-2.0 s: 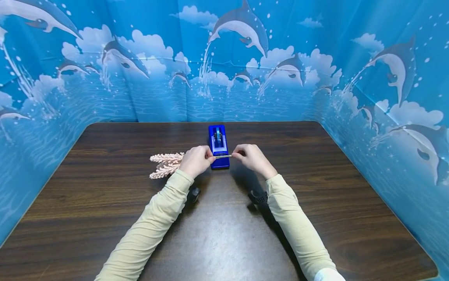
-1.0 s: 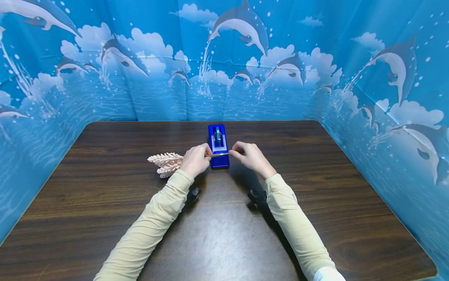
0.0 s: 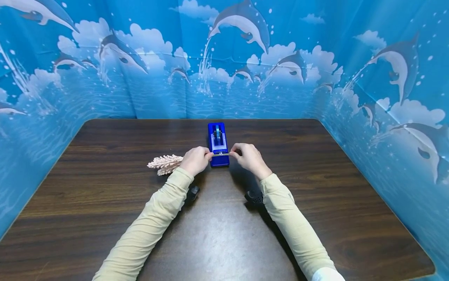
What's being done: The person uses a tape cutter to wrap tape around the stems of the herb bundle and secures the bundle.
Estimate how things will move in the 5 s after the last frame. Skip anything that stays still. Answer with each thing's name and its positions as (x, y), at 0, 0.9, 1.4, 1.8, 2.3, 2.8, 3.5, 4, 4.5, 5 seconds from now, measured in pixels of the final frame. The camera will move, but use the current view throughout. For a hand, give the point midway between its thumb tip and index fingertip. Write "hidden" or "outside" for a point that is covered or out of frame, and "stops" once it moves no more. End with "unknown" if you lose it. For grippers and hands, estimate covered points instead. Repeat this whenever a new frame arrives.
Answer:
pale pink herb bundle: (174, 162) (171, 162) (168, 158) (168, 156) (168, 155) (172, 145) (166, 137) (177, 116) (184, 115) (185, 127)
left hand: (206, 157) (203, 158) (205, 152) (206, 153) (204, 159) (201, 159) (192, 146) (184, 130) (181, 133) (181, 143)
right hand: (225, 154) (223, 154) (217, 149) (215, 153) (213, 160) (210, 162) (219, 162) (209, 158) (183, 170) (179, 177)

